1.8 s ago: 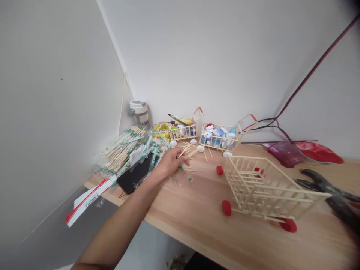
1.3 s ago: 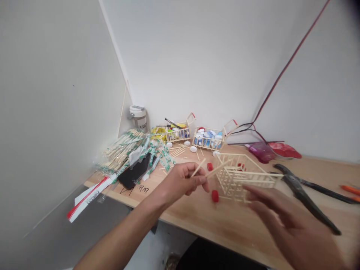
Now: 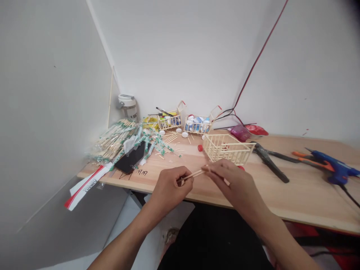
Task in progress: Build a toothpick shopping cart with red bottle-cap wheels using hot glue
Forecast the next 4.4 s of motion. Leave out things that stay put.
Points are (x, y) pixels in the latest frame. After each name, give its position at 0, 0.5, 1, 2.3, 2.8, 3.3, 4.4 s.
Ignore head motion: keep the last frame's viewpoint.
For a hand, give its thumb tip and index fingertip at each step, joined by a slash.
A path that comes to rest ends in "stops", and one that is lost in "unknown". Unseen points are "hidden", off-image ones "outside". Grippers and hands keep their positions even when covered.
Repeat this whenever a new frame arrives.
pair of wooden sticks: (214, 173) (227, 171) (237, 170) (249, 131) (257, 122) (275, 116) (270, 129)
single short wooden stick: (191, 175) (183, 156) (190, 158) hidden (185, 144) (186, 148) (188, 139)
left hand: (190, 179)/(190, 186) (185, 159)/(188, 166) (186, 158)/(190, 159) (180, 150)/(182, 153) (182, 148)/(185, 152) (179, 154)/(184, 156) (185, 143)/(186, 146)
right hand: (210, 171)/(205, 174) (223, 174)/(226, 181) (233, 170)/(238, 182) (244, 125)/(249, 138) (253, 118)/(260, 132) (266, 118)/(268, 124) (266, 126)/(269, 132)

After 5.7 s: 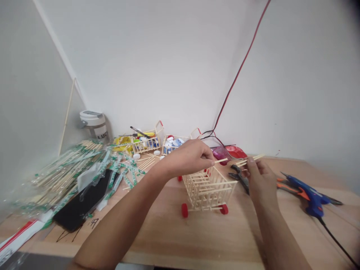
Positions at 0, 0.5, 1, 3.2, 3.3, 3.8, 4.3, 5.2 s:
pair of wooden sticks: (249, 160) (246, 161) (236, 162) (235, 163) (235, 162) (235, 163) (235, 162) (250, 176)
single short wooden stick: (219, 161) (219, 164) (226, 170) (225, 166) (225, 166) (225, 166) (226, 166) (197, 159)
left hand: (210, 164)/(206, 172) (209, 167)/(211, 176) (216, 173)/(215, 182) (216, 167)/(220, 177) (217, 167)/(220, 177) (216, 167)/(222, 177) (214, 168)/(216, 176) (189, 161)/(188, 168)
right hand: (248, 157)/(245, 165) (242, 155)/(245, 168) (231, 160)/(240, 173) (230, 162)/(242, 173) (229, 162)/(240, 175) (231, 161)/(237, 173) (230, 161)/(239, 174) (241, 175)/(246, 190)

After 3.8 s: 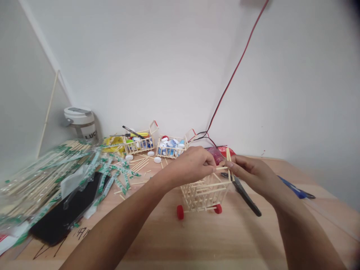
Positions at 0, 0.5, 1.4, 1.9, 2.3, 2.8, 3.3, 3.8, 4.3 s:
pair of wooden sticks: (229, 164) (230, 164) (245, 177) (153, 231) (158, 222) (159, 217) (145, 230) (144, 245) (148, 254)
single short wooden stick: (221, 168) (222, 168) (194, 161) (157, 178) (163, 184) (151, 191) stops
left hand: (212, 169)/(218, 178) (210, 170)/(212, 178) (185, 163)/(185, 170) (149, 182)/(152, 185) (156, 189)/(158, 191) (146, 200)/(146, 207) (142, 257)/(139, 269) outside outside
right hand: (226, 163)/(231, 174) (225, 162)/(233, 175) (237, 177)/(240, 191) (155, 231)/(155, 241) (155, 227)/(157, 237) (151, 220)/(154, 231) (139, 233)/(143, 245) (135, 252)/(143, 263) (142, 251)/(154, 255)

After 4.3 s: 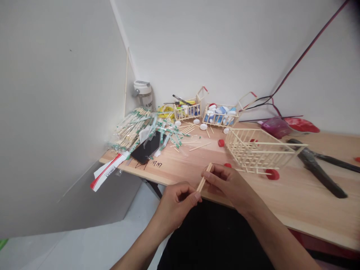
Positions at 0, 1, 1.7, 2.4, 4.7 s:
pair of wooden sticks: (204, 178) (220, 178) (221, 177) (220, 179) (216, 170)
black long-handled cutters: (317, 164) (317, 164) (317, 164) (317, 164) (268, 206)
left hand: (201, 194)/(199, 203) (219, 184)/(219, 196) (219, 183)/(214, 196) (216, 185)/(213, 197) (218, 173)/(218, 182)
right hand: (201, 174)/(208, 182) (216, 176)/(219, 187) (217, 174)/(220, 186) (217, 177)/(217, 187) (273, 211)/(263, 211)

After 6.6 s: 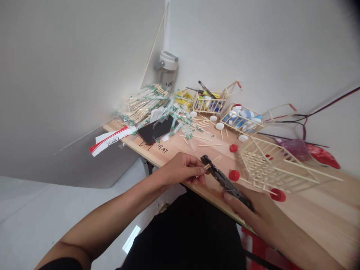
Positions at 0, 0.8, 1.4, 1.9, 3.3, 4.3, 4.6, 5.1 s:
black long-handled cutters: (226, 184) (225, 182) (220, 177) (220, 175) (221, 175) (221, 175) (223, 175) (227, 176)
left hand: (211, 172)/(207, 177) (209, 171)/(206, 176) (208, 166)/(204, 171) (207, 165)/(202, 171) (206, 165)/(201, 171) (205, 165)/(201, 169) (205, 164)/(203, 167) (207, 165)/(205, 169)
right hand: (224, 192)/(223, 199) (223, 189)/(226, 201) (220, 185)/(222, 196) (217, 182)/(215, 190) (216, 182)/(215, 189) (218, 182)/(220, 192) (221, 183)/(219, 188) (226, 183)/(226, 194)

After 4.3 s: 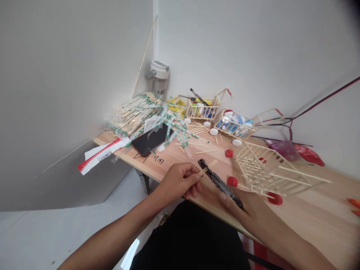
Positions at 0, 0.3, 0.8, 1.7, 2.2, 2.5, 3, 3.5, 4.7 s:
pair of wooden sticks: (206, 168) (207, 169) (212, 169) (221, 175) (222, 171) (222, 171) (221, 169) (222, 169) (218, 167)
black long-handled cutters: (220, 184) (222, 184) (226, 185) (231, 191) (233, 188) (232, 188) (235, 187) (236, 188) (239, 193)
left hand: (204, 176)/(200, 180) (204, 175)/(202, 179) (206, 176)/(205, 181) (218, 182)/(216, 190) (219, 177)/(213, 186) (215, 179)/(213, 188) (210, 175)/(211, 187) (215, 174)/(210, 182) (218, 175)/(213, 183)
right hand: (219, 193)/(221, 203) (221, 194)/(219, 198) (226, 194)/(227, 205) (231, 201)/(231, 206) (232, 198)/(230, 202) (234, 199)/(233, 205) (235, 199)/(235, 206) (237, 199)/(230, 197) (240, 203)/(237, 212)

